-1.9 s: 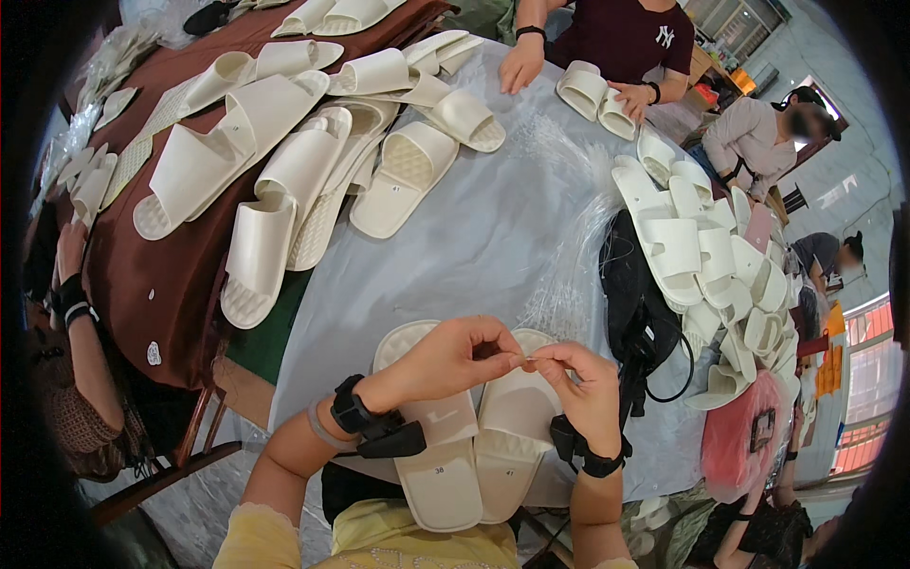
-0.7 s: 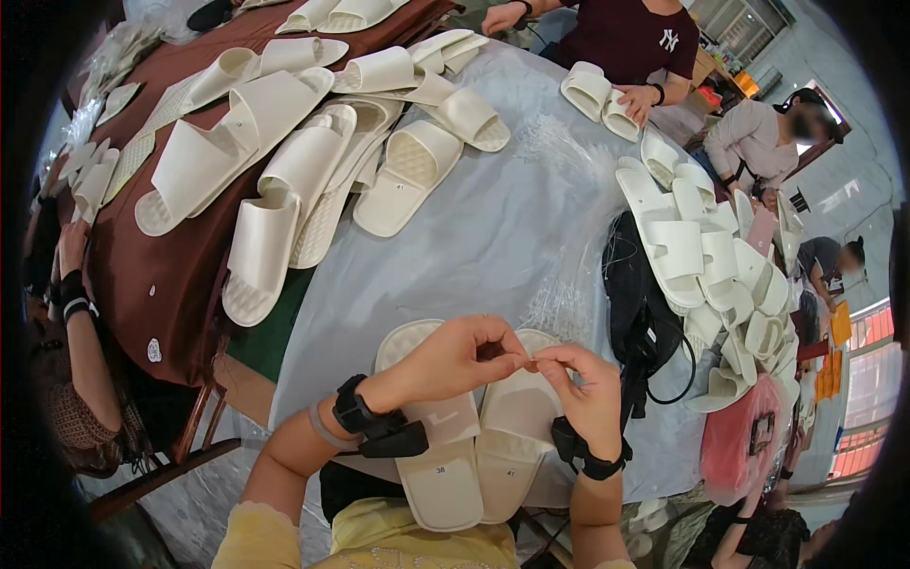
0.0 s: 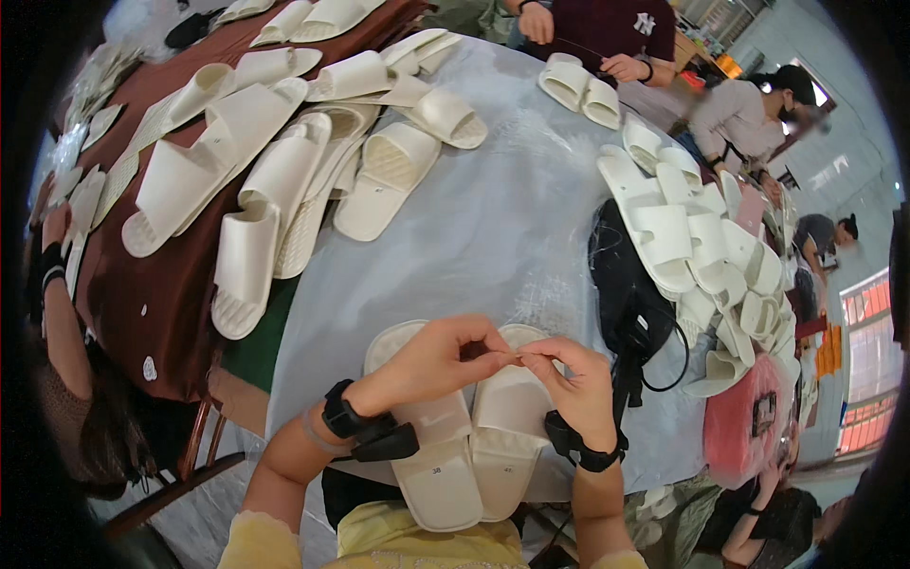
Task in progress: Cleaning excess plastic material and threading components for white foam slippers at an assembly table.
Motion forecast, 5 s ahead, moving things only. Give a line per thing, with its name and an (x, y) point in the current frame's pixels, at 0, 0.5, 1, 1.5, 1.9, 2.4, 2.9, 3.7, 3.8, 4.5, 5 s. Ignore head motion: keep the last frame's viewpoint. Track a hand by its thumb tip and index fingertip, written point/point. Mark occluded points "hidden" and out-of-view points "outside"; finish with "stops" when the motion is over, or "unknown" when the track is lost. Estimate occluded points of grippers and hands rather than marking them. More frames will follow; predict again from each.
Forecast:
thin clear plastic loop fastener: (518, 356) (502, 348) (498, 351) (494, 350) (503, 346) (498, 352) (493, 351) (488, 327) (486, 329) (471, 348) (479, 328)
left hand: (505, 361)/(504, 359) (485, 350)/(484, 348) (495, 354)/(484, 357) (485, 355)/(482, 355) (483, 351)/(477, 352) (484, 352)/(478, 354) (485, 353)/(478, 355) (470, 335)/(466, 342) (471, 334)/(467, 342) (486, 343)/(473, 362) (474, 328)/(470, 347)
right hand: (530, 357)/(528, 349) (521, 354)/(519, 343) (518, 353)/(518, 342) (513, 361)/(510, 349) (524, 350)/(521, 337) (515, 356)/(514, 343) (510, 358)/(510, 345) (507, 345)/(509, 345) (507, 347)/(509, 348) (548, 391)/(603, 320) (540, 346)/(587, 291)

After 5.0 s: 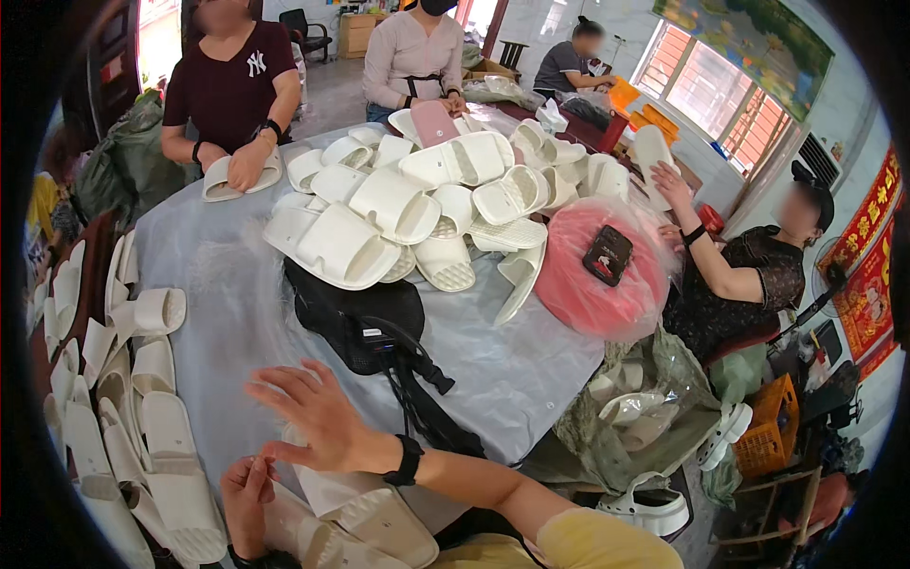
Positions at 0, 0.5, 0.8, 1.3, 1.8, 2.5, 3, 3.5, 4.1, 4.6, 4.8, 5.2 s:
thin clear plastic loop fastener: (263, 455) (267, 470) (267, 476) (268, 451) (268, 461) (276, 464) (276, 465) (272, 455) (275, 466) stops
left hand: (258, 459)/(272, 471) (275, 475)/(280, 476) (278, 483)/(274, 486) (258, 464)/(263, 460) (265, 467)/(269, 470) stops
right hand: (272, 451)/(255, 392) (279, 478)/(275, 468) (280, 477)/(282, 468) (277, 441)/(283, 439) (281, 463)/(280, 455) (283, 459)/(280, 452) (283, 461)/(283, 454) (280, 452)/(279, 445) (283, 465)/(282, 457) stops

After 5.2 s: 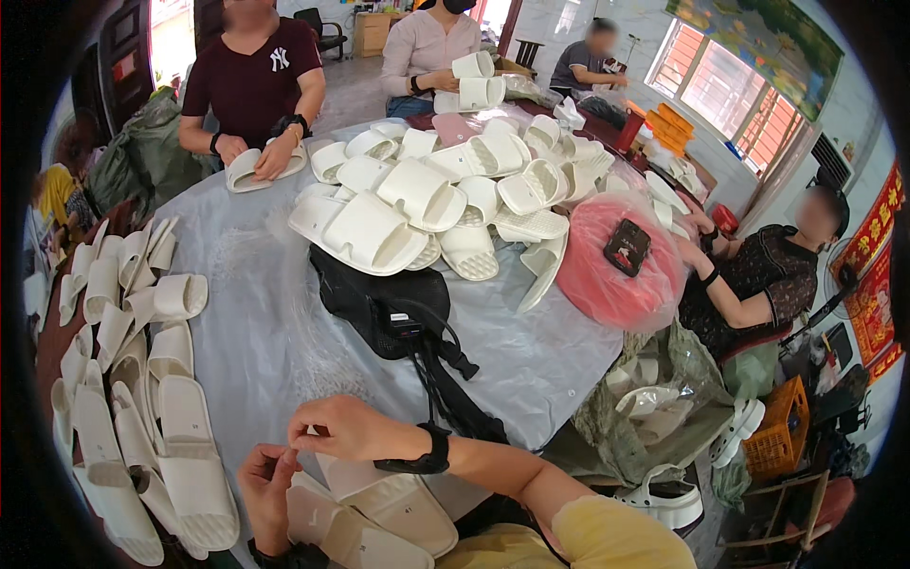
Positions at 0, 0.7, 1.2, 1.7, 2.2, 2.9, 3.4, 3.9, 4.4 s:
left hand: (288, 452)/(291, 458) (287, 452)/(288, 459) (289, 453)/(290, 457) (292, 453)/(292, 458) (293, 455)/(293, 458) (291, 454)/(291, 459) (291, 452)/(292, 457) (292, 451)/(296, 453) (302, 450)/(307, 449)
right hand: (303, 446)/(303, 438) (302, 447)/(300, 438) (302, 443)/(302, 435) (302, 448)/(303, 440) (304, 449)/(301, 442) (302, 445)/(300, 438) (303, 447)/(301, 440) (309, 429)/(304, 421) (315, 435)/(311, 427)

